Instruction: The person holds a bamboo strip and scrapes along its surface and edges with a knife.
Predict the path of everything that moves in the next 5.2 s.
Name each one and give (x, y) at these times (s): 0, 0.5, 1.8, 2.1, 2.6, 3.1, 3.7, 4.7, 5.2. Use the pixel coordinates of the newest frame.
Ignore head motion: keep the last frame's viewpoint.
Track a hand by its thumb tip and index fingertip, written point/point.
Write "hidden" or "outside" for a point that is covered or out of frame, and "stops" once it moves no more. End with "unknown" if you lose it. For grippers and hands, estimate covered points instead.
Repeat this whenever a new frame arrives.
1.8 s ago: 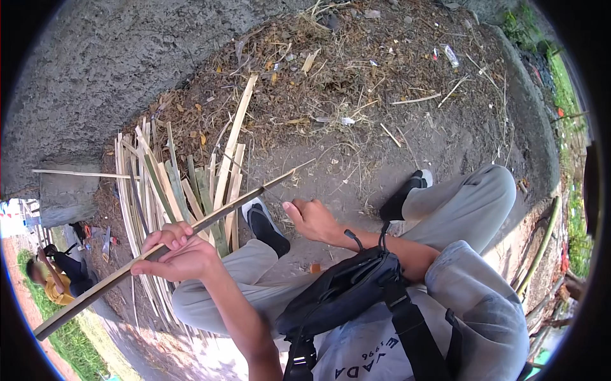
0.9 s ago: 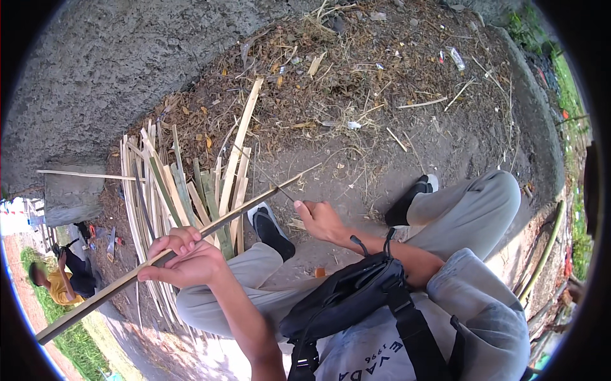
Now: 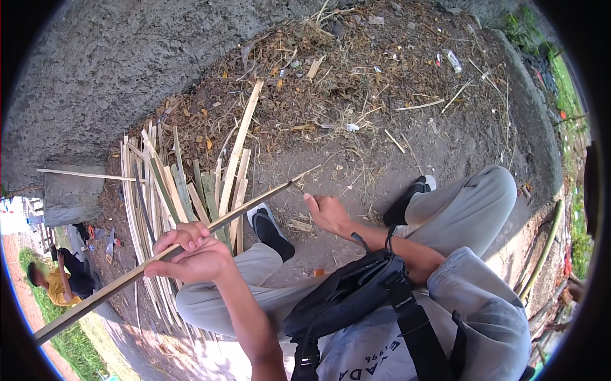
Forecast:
long bamboo strip: (210, 228) (210, 228) (202, 229) (201, 242) (198, 244) (196, 246) (199, 245) (191, 245) (192, 238)
knife with wooden handle: (294, 185) (291, 183) (312, 182) (333, 184) (311, 185) (309, 193) (333, 183) (324, 182) (334, 180)
left hand: (147, 279)/(171, 237) (143, 280)/(168, 235) (138, 272)/(170, 239) (142, 279)/(165, 247) (144, 283)/(168, 252) (145, 282)/(171, 254) (146, 283)/(171, 250) (141, 273)/(161, 246) (141, 269)/(160, 242)
right hand: (309, 194)/(315, 207) (308, 191)/(315, 204) (331, 194)/(337, 207) (342, 194)/(349, 205) (333, 198)/(343, 207) (329, 201)/(338, 209) (342, 193)/(352, 203) (336, 193)/(343, 205) (343, 192)/(350, 206)

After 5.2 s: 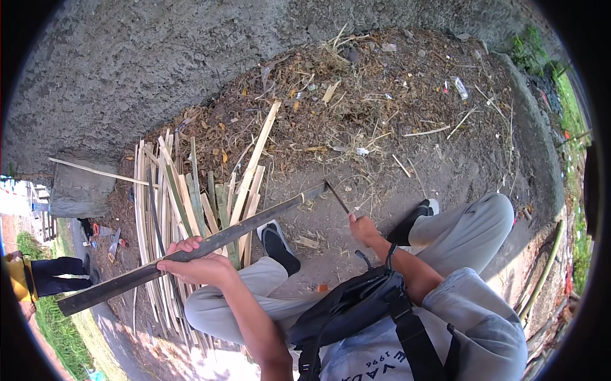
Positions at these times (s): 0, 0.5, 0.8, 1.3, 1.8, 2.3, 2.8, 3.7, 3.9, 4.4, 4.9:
long bamboo strip: (208, 245) (206, 248) (207, 246) (212, 244) (216, 251) (214, 260) (222, 255) (212, 255) (204, 247) (214, 245) (216, 245)
knife with wooden handle: (341, 202) (335, 205) (338, 205) (341, 207) (344, 205) (322, 207) (266, 221) (308, 211) (292, 213) (279, 213) (317, 210)
left hand: (156, 268)/(177, 245) (158, 269)/(178, 244) (158, 269)/(178, 244) (162, 268)/(182, 239) (176, 281)/(198, 242) (164, 276)/(183, 271) (185, 269)/(199, 263) (151, 267)/(182, 265) (147, 262)/(175, 251) (157, 264)/(183, 251) (158, 259)/(186, 248)
right hand: (349, 213)/(354, 227) (344, 213)/(345, 232) (346, 214)/(346, 232) (349, 213)/(349, 232) (354, 208)/(355, 227) (325, 208)/(334, 220) (305, 233)/(313, 238) (315, 225)/(322, 233) (310, 223)/(318, 234) (305, 232)/(313, 240) (323, 220)/(329, 232)

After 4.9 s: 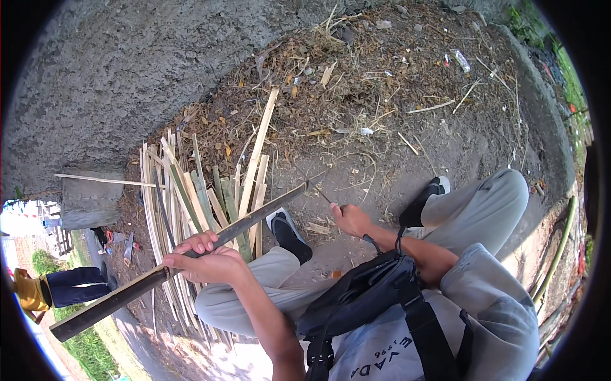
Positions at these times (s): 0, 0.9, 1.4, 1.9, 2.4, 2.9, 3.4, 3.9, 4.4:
long bamboo strip: (218, 240) (227, 238) (224, 238) (228, 238) (231, 238) (223, 238) (227, 237) (223, 240) (222, 239)
knife with wooden handle: (323, 195) (326, 190) (299, 199) (313, 192) (317, 187) (292, 200) (304, 196) stops
left hand: (160, 260)/(188, 246) (166, 272)/(193, 254) (163, 277)/(188, 257) (166, 274)/(190, 253) (170, 271)/(197, 251) (160, 270)/(186, 252) stops
right hand: (330, 205)/(338, 217) (334, 200)/(341, 211) (326, 206)/(333, 217) (322, 201)/(328, 212) (330, 197)/(335, 210) (314, 207)/(323, 218) (318, 203)/(325, 216) stops

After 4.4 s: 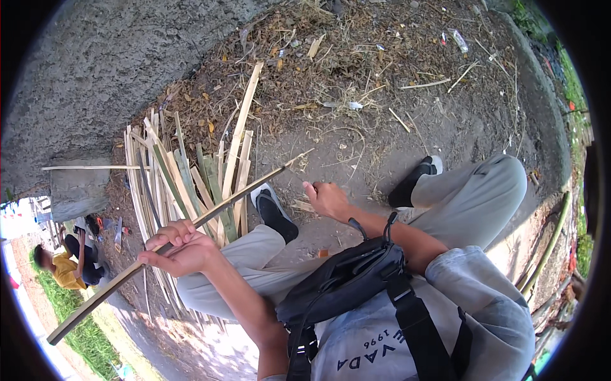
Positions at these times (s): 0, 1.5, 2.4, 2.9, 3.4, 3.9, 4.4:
long bamboo strip: (200, 221) (191, 222) (195, 234) (192, 232) (195, 228) (195, 233) (193, 232)
knife with wooden handle: (290, 171) (297, 176) (322, 166) (301, 176) (325, 168) (327, 165) (352, 122)
right hand: (306, 183)/(313, 195) (314, 185)/(322, 195) (330, 178)/(339, 188) (324, 186)/(334, 194) (333, 182)/(342, 190) (338, 175)/(347, 185) (365, 129)/(356, 141)

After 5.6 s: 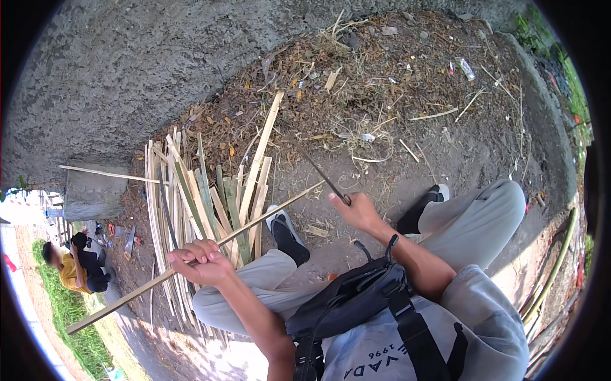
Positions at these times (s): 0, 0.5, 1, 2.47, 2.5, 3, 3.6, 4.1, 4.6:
long bamboo strip: (220, 243) (234, 244) (234, 247) (225, 243) stops
knife with wooden handle: (326, 178) (310, 198) (298, 200) (295, 202) (303, 202) (317, 195) (315, 192) (313, 191) (308, 197)
left hand: (166, 256)/(191, 258) (174, 256)/(208, 268) (179, 257)/(210, 270) (169, 252)/(197, 267) stops
right hand: (333, 192)/(350, 210) (318, 209)/(327, 224) (313, 212)/(325, 228) (318, 208)/(329, 222) (323, 206)/(334, 220) (329, 204)/(338, 218) (325, 201)/(336, 216) (323, 199)/(335, 215) (321, 205)/(331, 218)

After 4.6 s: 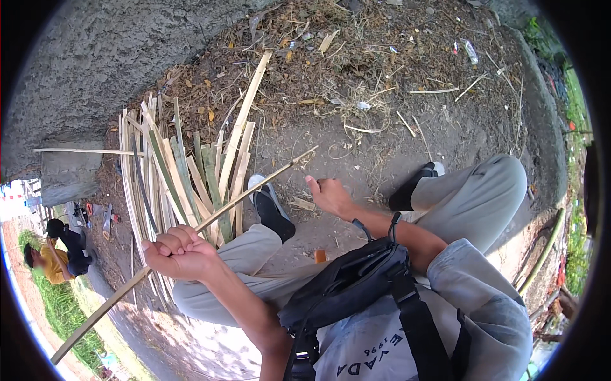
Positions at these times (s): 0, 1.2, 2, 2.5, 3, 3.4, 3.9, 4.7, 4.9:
knife with wooden handle: (296, 167) (327, 163) (306, 171) (312, 168) (329, 166) (326, 163) (301, 171) (321, 157) (320, 162)
left hand: (142, 242)/(170, 259) (142, 240)/(166, 254) (141, 238)/(162, 250) (141, 240)/(161, 251) (139, 241)/(161, 254) (140, 236)/(161, 250) (137, 236)/(161, 249) (144, 252)/(161, 267) (141, 247)/(159, 261)
right hand: (311, 176)/(321, 190) (334, 171)/(341, 185) (327, 182)/(336, 196) (327, 179)/(337, 193) (336, 178)/(344, 193) (335, 176)/(344, 191) (317, 182)/(327, 195) (326, 166)/(332, 178) (331, 167)/(337, 178)

